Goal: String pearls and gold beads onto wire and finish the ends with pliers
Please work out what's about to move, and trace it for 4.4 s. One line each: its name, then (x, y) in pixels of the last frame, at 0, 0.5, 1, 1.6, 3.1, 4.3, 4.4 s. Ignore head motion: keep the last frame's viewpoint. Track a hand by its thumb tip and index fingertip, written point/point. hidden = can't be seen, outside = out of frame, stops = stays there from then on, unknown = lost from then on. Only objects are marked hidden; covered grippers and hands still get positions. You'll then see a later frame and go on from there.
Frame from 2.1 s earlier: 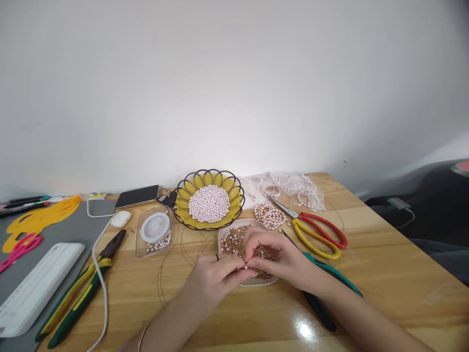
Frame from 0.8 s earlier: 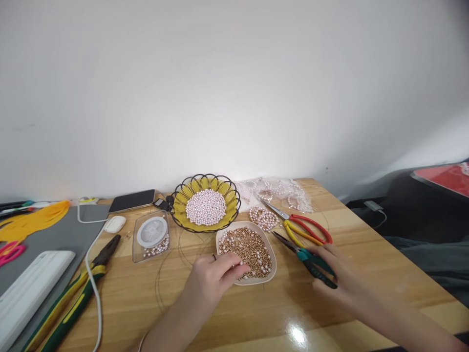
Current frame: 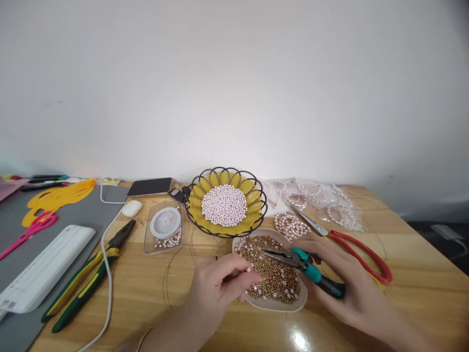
teal-handled needle-nose pliers: (305, 266) (300, 276) (300, 277) stops
left hand: (261, 274)/(252, 285) (263, 268)/(249, 284) (260, 266)/(248, 284) (261, 268)/(248, 285) (263, 273)/(249, 288) (261, 268)/(257, 292) (263, 270)/(257, 294)
right hand: (301, 267)/(285, 247) (304, 285)/(283, 253) (305, 286)/(283, 256) (305, 283)/(280, 251) (308, 283)/(286, 261) (301, 288)/(282, 261) (302, 287)/(281, 262)

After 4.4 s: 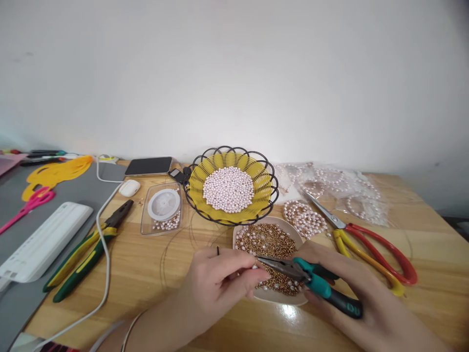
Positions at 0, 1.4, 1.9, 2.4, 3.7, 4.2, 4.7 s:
teal-handled needle-nose pliers: (309, 278) (319, 293) (319, 287) (320, 291) (316, 292) (319, 292) hidden
wire strung with pearls and gold beads: (254, 265) (258, 276) (258, 273) (260, 276) (259, 276) (260, 279) (260, 279)
left hand: (271, 270)/(260, 291) (268, 280)/(259, 311) (266, 278)/(267, 304) (275, 280)/(248, 303) (272, 280)/(248, 305) (274, 285)/(242, 306) (271, 284)/(242, 307)
right hand: (311, 284)/(290, 257) (317, 306)/(305, 274) (312, 304)/(301, 266) (315, 309)/(300, 269) (310, 308)/(301, 269) (316, 311)/(301, 272) unknown

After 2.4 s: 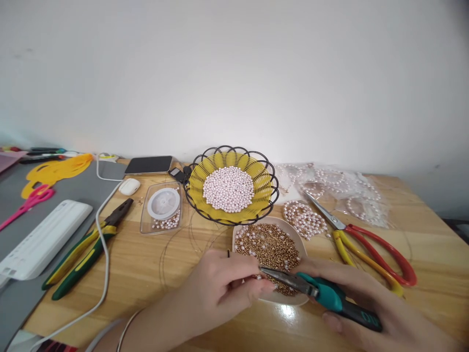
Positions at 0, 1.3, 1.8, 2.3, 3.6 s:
wire strung with pearls and gold beads: (259, 276) (258, 275) (259, 279) (259, 279) (263, 285)
left hand: (274, 280)/(246, 303) (271, 279)/(247, 305) (273, 284)/(241, 306) (269, 283)/(241, 306) (280, 297)/(245, 314)

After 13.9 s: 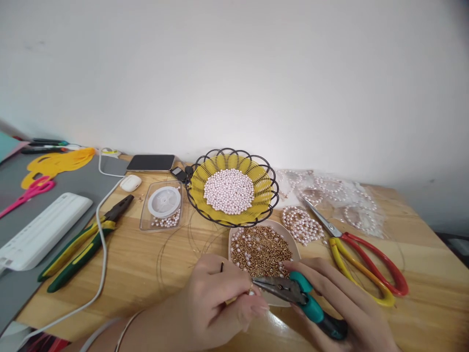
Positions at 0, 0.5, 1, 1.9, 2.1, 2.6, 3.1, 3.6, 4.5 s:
teal-handled needle-nose pliers: (302, 298) (304, 297) (308, 294) (311, 299) (311, 300) (303, 288) (305, 289) (302, 288) (339, 318)
wire strung with pearls and gold beads: (251, 291) (258, 310) (259, 297) (261, 298) (261, 298) (250, 272) (256, 283) (259, 297) (270, 296)
left hand: (270, 305)/(257, 321) (271, 337)/(260, 334) (266, 315)/(252, 322) (270, 316)/(248, 315) (269, 314)/(248, 318) (261, 278)/(246, 297) (260, 292)/(248, 314) (267, 313)/(258, 340) (274, 302)/(251, 303)
right hand: (300, 294)/(287, 265) (298, 287)/(286, 262) (301, 288)/(280, 254) (308, 298)/(286, 272) (307, 301)/(287, 274) (295, 295)/(284, 266) (300, 279)/(288, 251) (300, 271)/(302, 250) (370, 312)/(326, 336)

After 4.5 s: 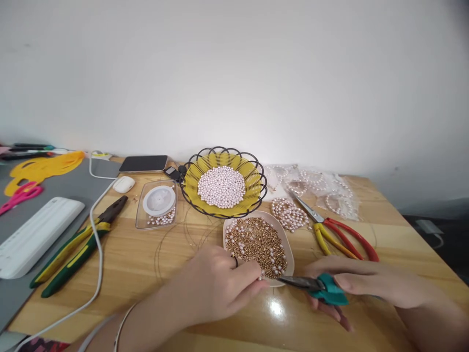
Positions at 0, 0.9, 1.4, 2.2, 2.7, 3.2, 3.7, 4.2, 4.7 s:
teal-handled needle-nose pliers: (321, 288) (316, 302) (316, 303) (324, 299) (323, 301) (328, 302) (318, 304) (325, 316) (324, 308)
wire strung with pearls and gold beads: (262, 277) (269, 304) (270, 305) (272, 289) (263, 286) (267, 294) (258, 279) (271, 302) (268, 295)
left hand: (264, 280)/(245, 287) (265, 292)/(250, 312) (268, 294)/(255, 314) (292, 303)/(276, 290) (282, 286)/(278, 336) (283, 290)/(277, 325) (268, 282)/(275, 272) (280, 281)/(283, 351) (288, 298)/outside
right hand: (344, 279)/(311, 307) (326, 298)/(316, 323) (330, 304)/(312, 321) (327, 299)/(300, 290) (333, 306)/(304, 294) (342, 315)/(306, 292) (338, 318)/(298, 286) (346, 334)/(302, 295) (338, 322)/(299, 289)

